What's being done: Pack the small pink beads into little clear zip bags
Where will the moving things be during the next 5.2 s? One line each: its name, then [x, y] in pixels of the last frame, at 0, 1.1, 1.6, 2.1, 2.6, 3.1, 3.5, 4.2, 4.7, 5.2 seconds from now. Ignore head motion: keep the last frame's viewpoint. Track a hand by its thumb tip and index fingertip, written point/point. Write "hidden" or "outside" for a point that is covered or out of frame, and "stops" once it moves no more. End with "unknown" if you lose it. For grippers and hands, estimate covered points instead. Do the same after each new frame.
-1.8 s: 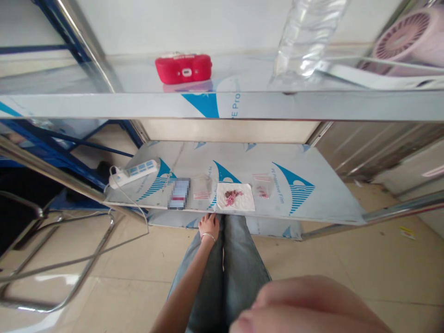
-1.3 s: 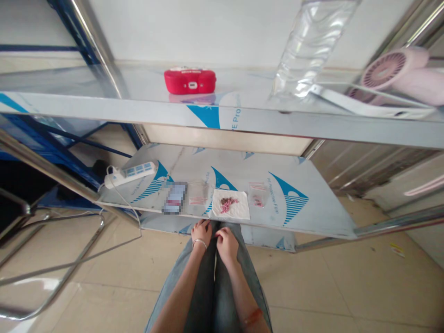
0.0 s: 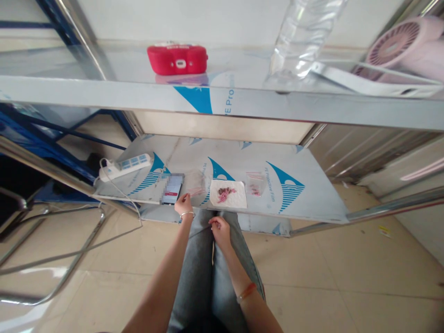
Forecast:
small clear zip bag: [194, 191] [210, 215] [214, 221] [216, 222] [216, 221] [214, 221] [214, 222] [220, 220] [213, 215] [215, 217]
left hand: [189, 194]/[190, 194] [200, 209]/[197, 219] [217, 222]/[212, 228] [219, 224]/[215, 228] [219, 220]/[217, 227] [217, 219]/[216, 225] [218, 220]/[214, 227] [215, 219]/[214, 224] [217, 226]/[219, 211] [222, 229]/[220, 208]
right hand: [214, 222]/[210, 222] [219, 218]/[217, 219] [218, 221]/[218, 228] stops

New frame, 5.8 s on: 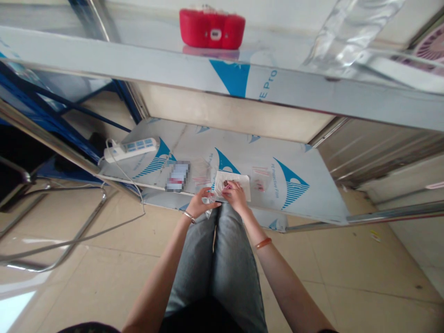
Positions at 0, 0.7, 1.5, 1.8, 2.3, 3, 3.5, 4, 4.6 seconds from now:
small clear zip bag: [209, 202] [218, 194] stops
left hand: [219, 205]/[213, 190] [228, 199]/[223, 186] [222, 196]/[220, 187] stops
right hand: [223, 194]/[222, 193] [225, 182]/[224, 185] [224, 189]/[224, 190] [224, 182]/[224, 184] [226, 192]/[231, 192] [225, 191]/[227, 192] [224, 183]/[225, 185] [225, 191]/[225, 190] [224, 182]/[225, 184]

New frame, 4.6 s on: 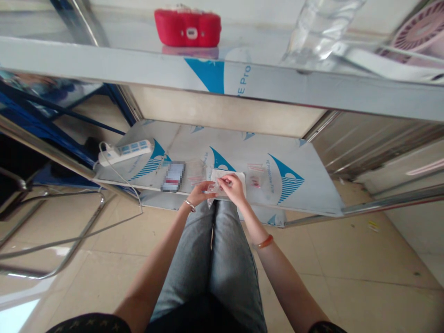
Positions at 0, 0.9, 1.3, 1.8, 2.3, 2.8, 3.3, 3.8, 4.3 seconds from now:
left hand: [218, 196]/[216, 185] [216, 198]/[217, 183] [216, 199]/[215, 183] [215, 198]/[214, 182] [214, 196]/[216, 181] [213, 197]/[216, 182] [212, 192]/[213, 180] [210, 185]/[214, 181] [200, 177]/[213, 180]
right hand: [218, 179]/[219, 182] [222, 191]/[221, 190] [222, 189]/[221, 189] [222, 183]/[221, 183] [215, 177]/[215, 178] [215, 179]/[214, 179] [223, 188]/[224, 187] [221, 184]/[220, 182] [219, 182]/[220, 182]

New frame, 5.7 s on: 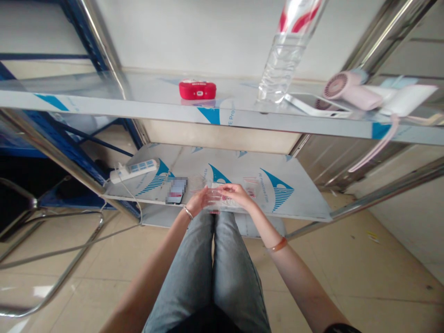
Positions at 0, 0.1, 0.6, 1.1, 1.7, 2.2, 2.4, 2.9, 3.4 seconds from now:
small clear zip bag: [216, 194] [216, 196] [220, 196] [221, 198] [216, 206] [222, 204] [223, 204] [228, 223] [245, 229]
left hand: [209, 184]/[219, 192] [211, 185]/[220, 192] [217, 189]/[217, 197] [225, 198]/[222, 198] [218, 201]/[217, 203] [224, 200]/[223, 208] [226, 199]/[225, 206] [229, 214]/[227, 219] [240, 221]/[239, 225]
right hand: [219, 191]/[217, 190] [220, 191]/[219, 191] [225, 193]/[225, 194] [226, 196]/[225, 198] [219, 201]/[221, 204] [224, 203]/[225, 206] [227, 202]/[225, 203] [228, 215]/[234, 223] [245, 223]/[255, 232]

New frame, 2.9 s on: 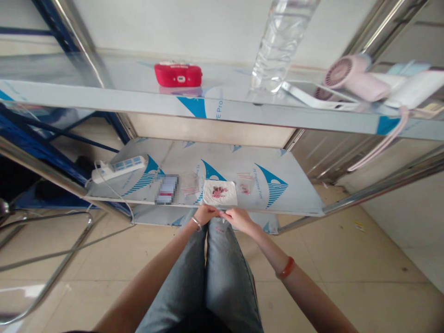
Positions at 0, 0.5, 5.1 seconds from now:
small clear zip bag: [221, 223] [239, 228] [244, 183]
left hand: [222, 213]/[220, 218] [234, 220]/[232, 224] [211, 213]/[213, 213]
right hand: [220, 215]/[227, 223] [238, 223]/[248, 231] unknown

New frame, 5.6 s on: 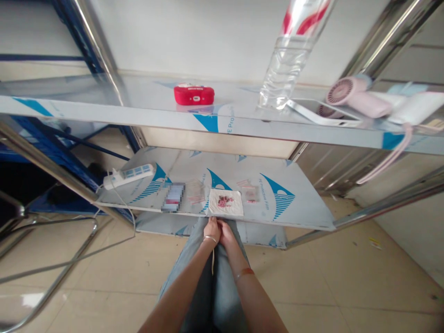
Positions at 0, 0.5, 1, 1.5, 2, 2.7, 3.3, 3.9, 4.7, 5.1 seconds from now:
small clear zip bag: hidden hidden [194, 191] [196, 192] [216, 210] [213, 212] [217, 217] [218, 217] [226, 218] [233, 220]
left hand: [214, 223]/[217, 220] [212, 225]/[215, 221] [198, 206]/[201, 200] [193, 193]/[194, 196] [225, 213]/[221, 213] [220, 217]/[216, 217] [218, 217]/[219, 218] [221, 214]/[218, 214] [223, 216]/[227, 210] [236, 221]/[236, 218]

